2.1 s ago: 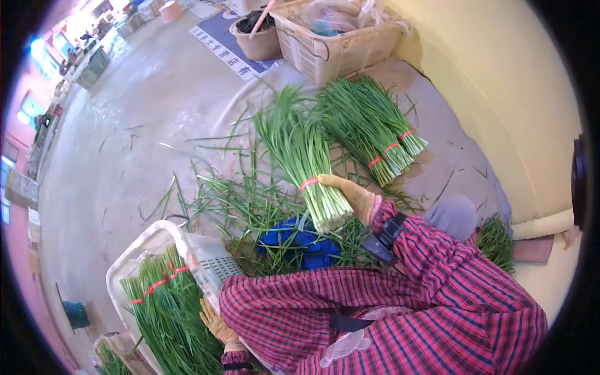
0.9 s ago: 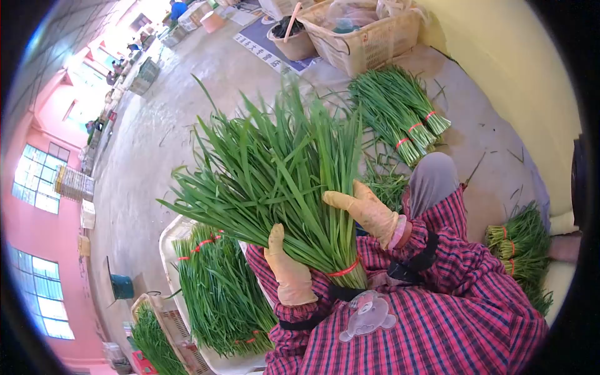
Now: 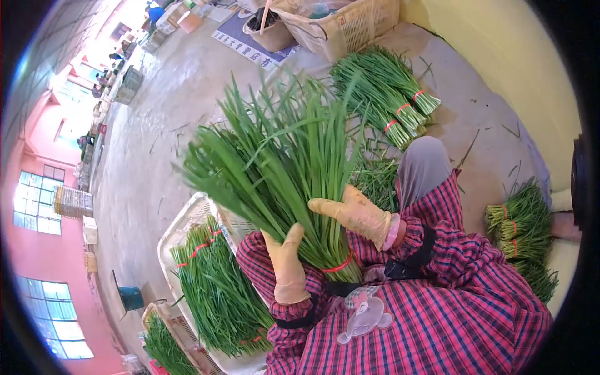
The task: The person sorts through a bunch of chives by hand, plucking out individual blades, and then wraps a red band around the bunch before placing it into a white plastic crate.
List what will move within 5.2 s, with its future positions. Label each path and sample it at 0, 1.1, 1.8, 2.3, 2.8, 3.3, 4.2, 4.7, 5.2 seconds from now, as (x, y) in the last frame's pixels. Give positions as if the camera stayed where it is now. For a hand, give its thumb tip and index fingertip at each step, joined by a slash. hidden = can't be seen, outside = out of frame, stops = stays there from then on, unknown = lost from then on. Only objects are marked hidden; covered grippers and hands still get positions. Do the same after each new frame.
bunch of chives with red band: (289, 178) (279, 183) (275, 195) (277, 194) (297, 184) (259, 177) (280, 183) (282, 185) (272, 182)
left hand: (288, 224)/(276, 208) (286, 223)/(279, 213) (280, 224)/(275, 215) (275, 225)/(271, 217) (279, 231)/(275, 215) (286, 213)/(276, 200) (285, 216)/(279, 207) (281, 217)/(279, 209) (289, 217)/(280, 204)
right hand: (314, 203)/(309, 186) (303, 214)/(295, 202) (308, 236)/(306, 224) (336, 153)/(335, 156) (323, 196)/(314, 187) (293, 212)/(301, 154) (309, 187)/(304, 169) (323, 180)/(316, 173) (304, 201)/(299, 181)

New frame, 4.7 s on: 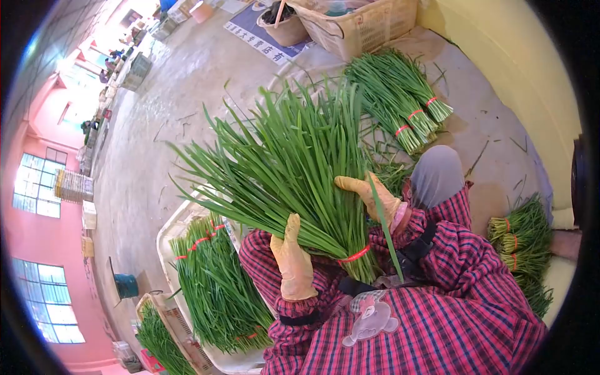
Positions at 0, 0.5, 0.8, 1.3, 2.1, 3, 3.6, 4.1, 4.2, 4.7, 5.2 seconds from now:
bunch of chives with red band: (295, 183) (285, 179) (291, 181) (284, 181) (283, 183) (281, 179) (283, 181) (286, 190) (288, 189) (272, 181) (310, 180)
left hand: (292, 216)/(290, 208) (301, 217)/(291, 202) (297, 219)/(286, 206) (300, 217)/(291, 207) (297, 222)/(284, 210) (301, 223)/(289, 210) (303, 223)/(288, 209) (279, 221)/(276, 204) (285, 222)/(280, 203) (289, 222)/(278, 208) (285, 218)/(274, 203)
right hand: (339, 180)/(331, 173) (319, 202)/(314, 180) (338, 183)/(329, 177) (330, 190)/(329, 168) (356, 144)/(356, 124) (324, 164)/(323, 157) (317, 145)/(317, 146) (338, 204)/(324, 203) (330, 202)/(317, 197) (318, 196)/(320, 165) (336, 166)/(333, 165)

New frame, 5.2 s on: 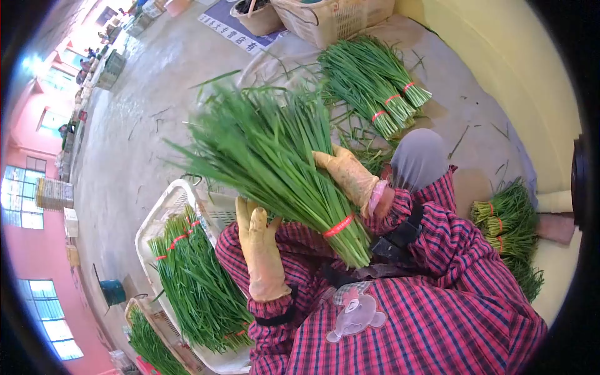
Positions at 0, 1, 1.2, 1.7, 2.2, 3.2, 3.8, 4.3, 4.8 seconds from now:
bunch of chives with red band: (283, 169) (269, 154) (268, 158) (288, 158) (243, 178) (229, 173) (255, 158) (254, 156) (243, 148)
left hand: (258, 210)/(247, 195) (326, 219)/(309, 204) (316, 213)/(299, 199) (277, 223)/(282, 207) (258, 198)/(268, 179) (269, 197)/(257, 187) (279, 186)/(269, 175) (278, 185)/(267, 173) (287, 186)/(269, 172)
right hand: (310, 153)/(307, 152) (286, 151)/(302, 142) (321, 136)/(328, 142) (316, 174)/(304, 186) (306, 209)/(309, 183) (289, 214)/(285, 205) (324, 145)/(321, 136) (321, 147)/(319, 156) (304, 186)/(304, 173)

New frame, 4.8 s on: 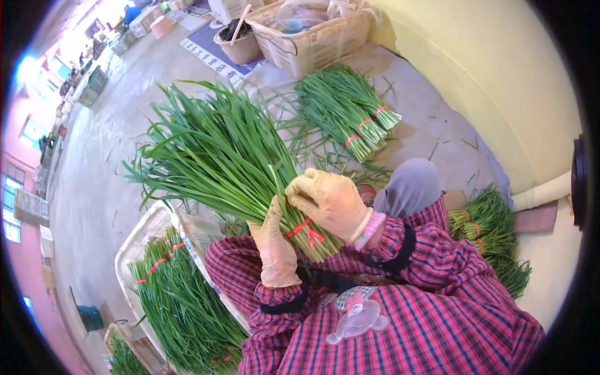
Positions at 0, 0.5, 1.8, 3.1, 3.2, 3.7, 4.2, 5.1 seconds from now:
bunch of chives with red band: (236, 164) (204, 172) (263, 273) (261, 304) (264, 291) (255, 293) (268, 323) (276, 313)
blue cloth: hidden hidden (285, 223) (229, 224) (240, 219) (298, 219) (285, 233) (293, 221)
left hand: (277, 200)/(259, 188) (254, 219)/(237, 201) (285, 294)/(241, 253) (289, 296)/(246, 274) (288, 296)/(246, 274) (286, 303)/(224, 278) (278, 309)/(262, 281) (262, 300)/(266, 287)
right hand: (295, 199)/(295, 186) (300, 259)/(284, 201) (307, 226)/(311, 223) (252, 244)/(250, 236) (268, 212)/(269, 206) (270, 243)/(274, 236) (273, 285)/(269, 275) (287, 217)/(282, 206)

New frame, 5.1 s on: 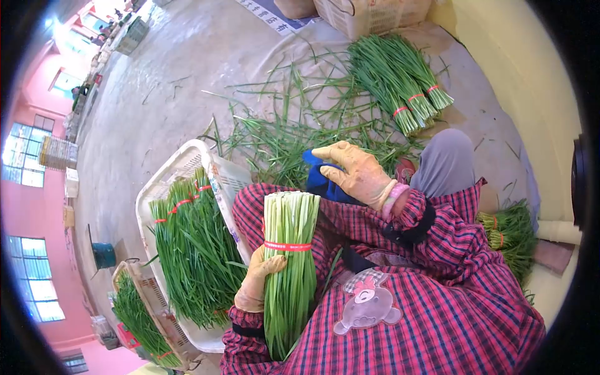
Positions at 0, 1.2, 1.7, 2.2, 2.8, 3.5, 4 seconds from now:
bunch of chives with red band: (289, 272) (286, 272) (283, 272) (292, 269) (273, 296) (434, 115) (260, 138)
left hand: (278, 255)/(285, 243) (262, 268)/(289, 235) (246, 264)/(278, 225) (256, 266)/(284, 224) (261, 299)/(248, 234) (313, 244)/(303, 193) (259, 161)/(278, 142)
right hand: (323, 171)/(320, 159) (304, 228)/(297, 222) (300, 214)/(288, 208) (305, 201)/(303, 209) (376, 68)/(364, 69) (347, 144)/(335, 166) (327, 199)/(321, 137)

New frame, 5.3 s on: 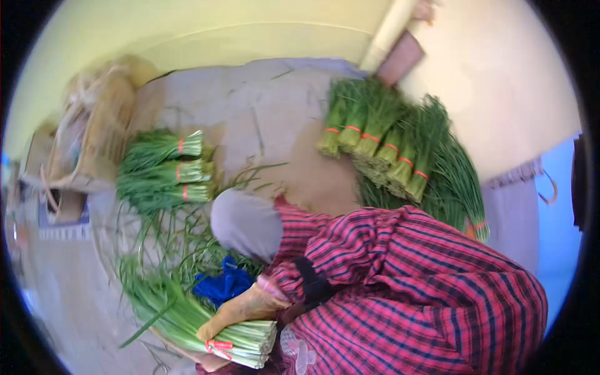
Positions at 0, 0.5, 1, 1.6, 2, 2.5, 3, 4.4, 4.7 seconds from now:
bunch of chives with red band: (192, 319) (384, 89) (398, 127) (339, 111) hidden hidden hidden hidden hidden
bunch of chives with red band: (167, 174) (167, 174) (167, 174) (168, 178) (162, 179) (152, 299) (176, 331) (163, 324) (161, 329)
left hand: (162, 339)/(163, 317) (119, 311)/(128, 290) (157, 327)/(167, 312) (180, 325)/(184, 310) (174, 329)/(177, 311) (158, 341)/(153, 316) (199, 372)/(191, 367) (184, 370)/(170, 363) (187, 372)/(173, 366)
right hand: (198, 215)/(191, 236) (333, 116)/(301, 146) (380, 140)/(388, 140) (194, 173)/(187, 149) (162, 184)/(167, 180) (187, 321)/(171, 286) (184, 345)/(176, 334) (117, 299)/(119, 293) (155, 334)/(138, 321)

